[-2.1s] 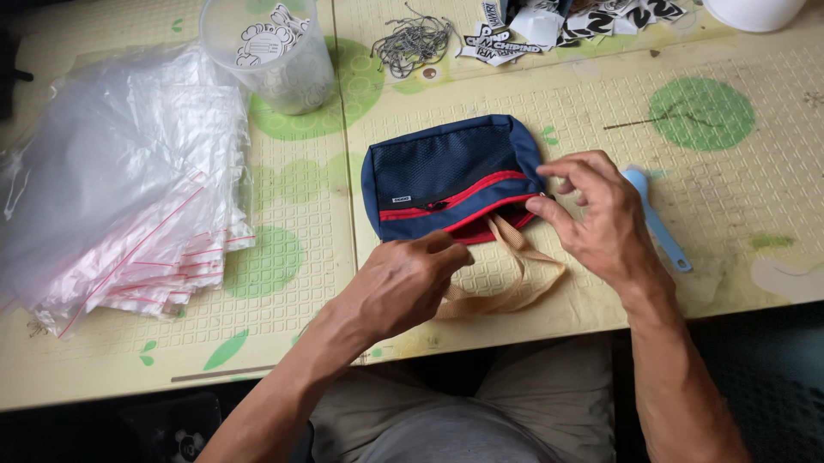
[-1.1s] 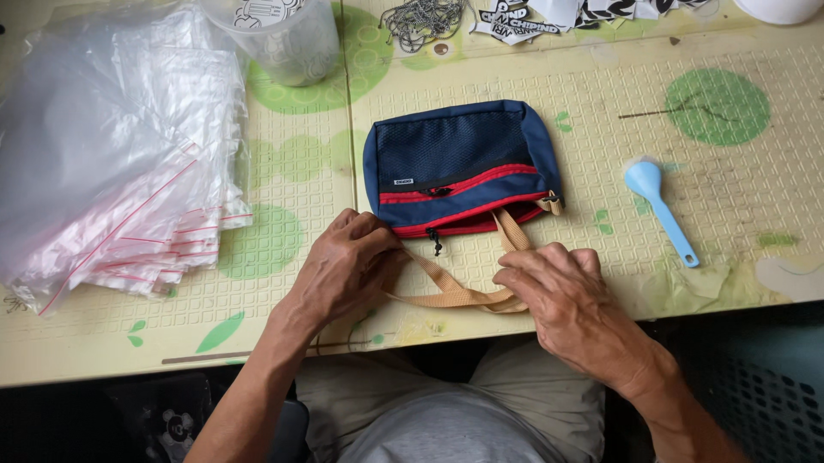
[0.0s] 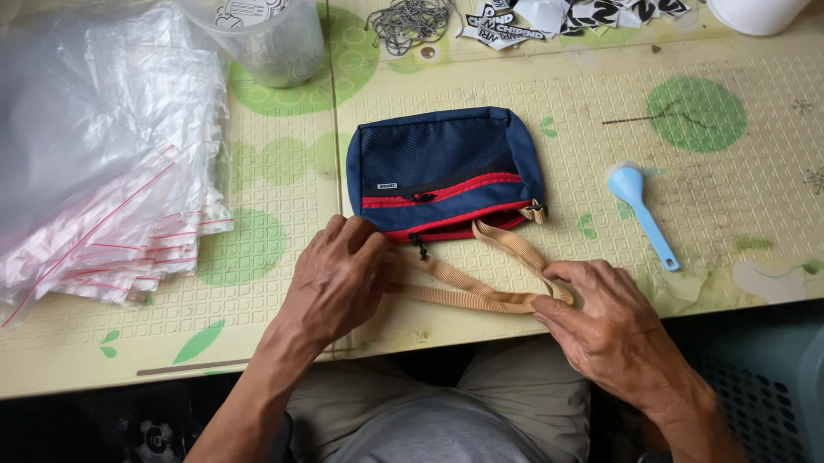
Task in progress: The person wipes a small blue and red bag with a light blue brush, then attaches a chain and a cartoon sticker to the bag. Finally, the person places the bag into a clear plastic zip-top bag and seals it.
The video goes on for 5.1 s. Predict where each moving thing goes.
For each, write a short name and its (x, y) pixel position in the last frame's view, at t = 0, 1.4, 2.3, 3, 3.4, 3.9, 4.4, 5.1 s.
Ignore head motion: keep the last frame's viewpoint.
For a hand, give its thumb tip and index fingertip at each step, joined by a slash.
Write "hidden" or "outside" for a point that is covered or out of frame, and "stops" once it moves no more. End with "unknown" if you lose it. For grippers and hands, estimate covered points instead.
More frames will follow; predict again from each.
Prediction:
left hand: (377, 267)/(375, 254) (460, 268)/(465, 274) (324, 265)/(361, 249) (354, 264)/(363, 261) (372, 283)/(391, 275) (377, 282)/(382, 282) (394, 278)/(393, 278) (438, 251)/(440, 252)
right hand: (541, 311)/(536, 302) (503, 311)/(535, 302) (510, 299)/(476, 286) (529, 277)/(522, 267) (521, 266)/(519, 263) (491, 210)/(492, 224) (502, 209)/(482, 175) (527, 205)/(517, 183)

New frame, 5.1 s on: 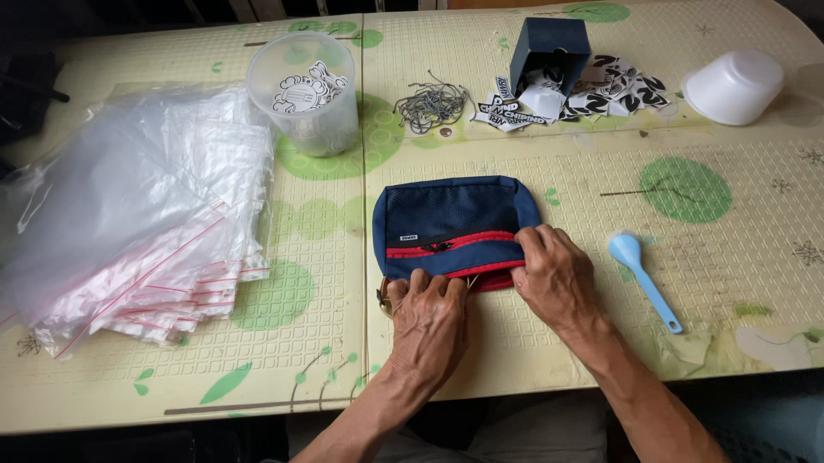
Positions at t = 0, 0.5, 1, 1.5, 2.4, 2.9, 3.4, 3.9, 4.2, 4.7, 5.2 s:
left hand: (453, 304)/(454, 305) (476, 299)/(478, 280) (480, 325)/(508, 289) (507, 315)/(503, 287) (490, 323)/(504, 313) (399, 276)/(408, 272) (404, 290)/(412, 286) (402, 281)/(404, 286) (405, 282)/(406, 288) (422, 268)/(420, 271) (465, 297)/(463, 296)
right hand: (534, 265)/(524, 245) (515, 266)/(511, 240) (516, 261)/(514, 247) (520, 260)/(513, 255) (532, 268)/(518, 237) (440, 293)/(451, 289) (478, 283)/(482, 282) (500, 305)/(479, 285) (527, 273)/(516, 278) (523, 280)/(517, 281) (509, 285)/(517, 282)

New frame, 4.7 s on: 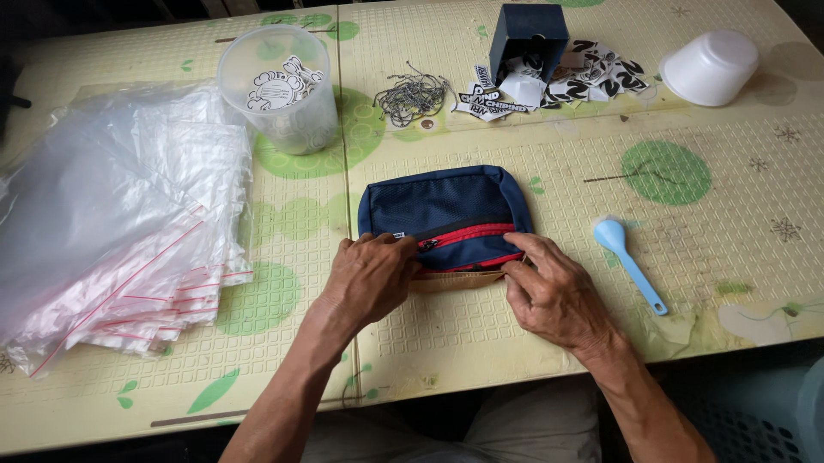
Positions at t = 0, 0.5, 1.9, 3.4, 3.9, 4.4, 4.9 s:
blue and red zip bag with tan strap: (445, 223) (447, 224) (448, 224) (428, 234) stops
small metal ball chain: hidden hidden hidden hidden hidden (431, 76) (447, 44)
left hand: (411, 263)/(410, 266) (455, 290)/(454, 289) (471, 285)/(460, 280) (458, 251)/(462, 231) (464, 243)/(465, 237) (463, 238)/(465, 229) (458, 223)/(458, 225)
right hand: (513, 270)/(507, 272) (499, 276)/(507, 272) (505, 276)/(507, 273) (479, 252)/(463, 237) (491, 168)/(487, 162) (435, 73)/(431, 67) (451, 18)/(449, 12)

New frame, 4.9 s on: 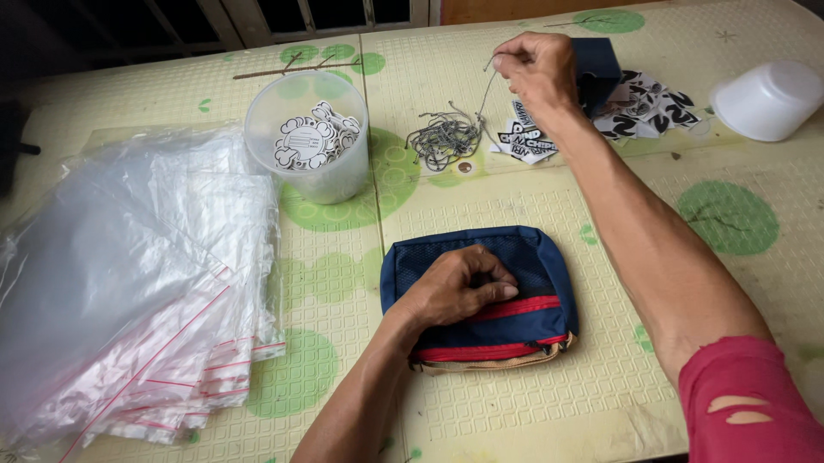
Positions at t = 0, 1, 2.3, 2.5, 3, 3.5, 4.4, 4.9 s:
small metal ball chain: (488, 87) (486, 250) (472, 251) (471, 255) (470, 260) (469, 273) (463, 259) (465, 263)
left hand: (513, 292)/(511, 292) (477, 235)/(460, 233) (467, 237)/(459, 221) (462, 241)/(453, 225) (457, 258)/(468, 242) (459, 260)/(463, 244) (447, 242)/(440, 231) (449, 257)/(437, 229)
right hand: (494, 61)/(492, 55) (485, 237)/(483, 226) (484, 261)/(480, 247) (483, 263)/(479, 250) (481, 267)/(478, 253) (481, 277)/(475, 253) (478, 269)/(477, 253) (480, 268)/(480, 253)

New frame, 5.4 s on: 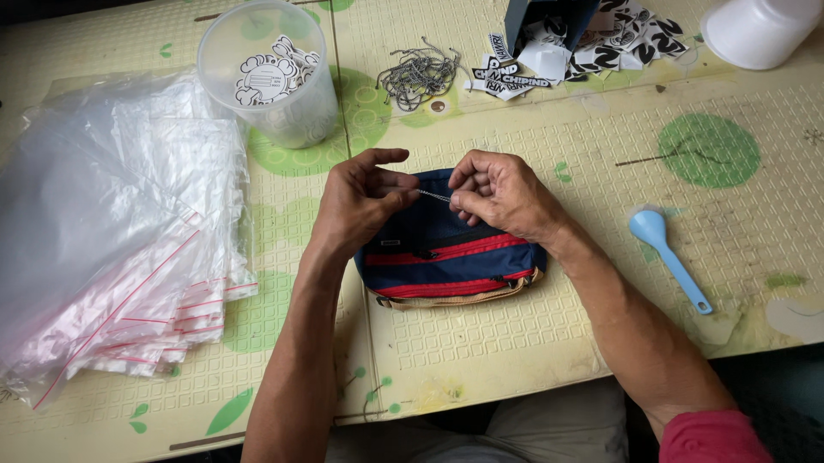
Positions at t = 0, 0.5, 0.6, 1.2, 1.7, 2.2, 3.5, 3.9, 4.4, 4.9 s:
small metal ball chain: (434, 195) (485, 223) (498, 234) (538, 264) (520, 276) (513, 272) (506, 276) stops
left hand: (417, 198)/(408, 157) (462, 218)/(464, 193) (487, 235)/(488, 211) (501, 257)/(486, 235) (500, 281)/(494, 252) (498, 269)/(487, 248) (497, 267)/(476, 257) (498, 267)/(476, 258) (500, 273)/(484, 262) (494, 283)/(494, 260)
right hand: (451, 200)/(447, 187) (514, 216)/(503, 216) (523, 233)/(515, 220) (566, 274)/(562, 280) (539, 278)/(534, 286) (529, 272)/(528, 280) (517, 274)/(518, 282) (515, 276)/(515, 284) (507, 279)/(510, 281) (509, 283)/(512, 290)

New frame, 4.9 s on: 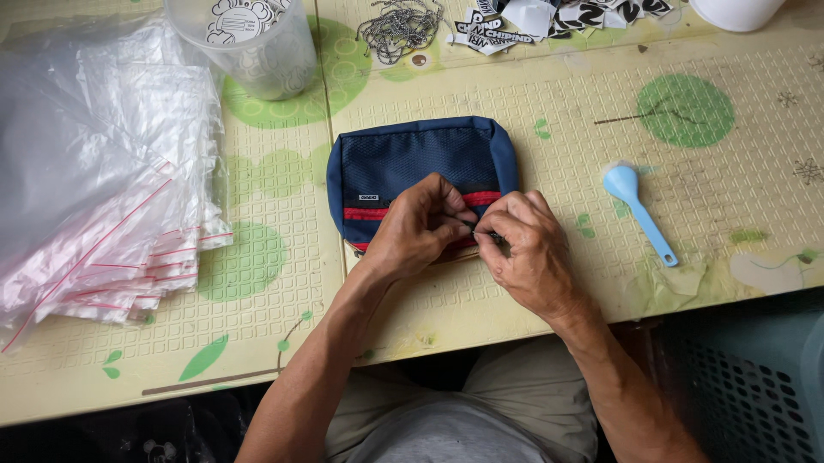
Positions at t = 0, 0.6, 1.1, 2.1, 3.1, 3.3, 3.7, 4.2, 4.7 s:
small metal ball chain: (474, 230) (471, 232) (470, 237) (460, 224) (463, 223) (466, 224) (460, 229) stops
black and white cartoon sticker: hidden hidden hidden hidden hidden hidden hidden (274, 5) (258, 10)
left hand: (466, 233)/(466, 210) (466, 238)/(465, 212) (463, 234)/(458, 210) (454, 227)/(450, 201) (464, 230)/(457, 210) (461, 221)/(449, 217) (396, 119)/(391, 125) (250, 18)/outside outside
right hand: (480, 232)/(482, 238) (479, 232)/(482, 239) (476, 233)/(478, 239) (472, 226)/(464, 226) (472, 228)/(469, 231) (470, 229)/(469, 231) (463, 231)/(463, 231) stops

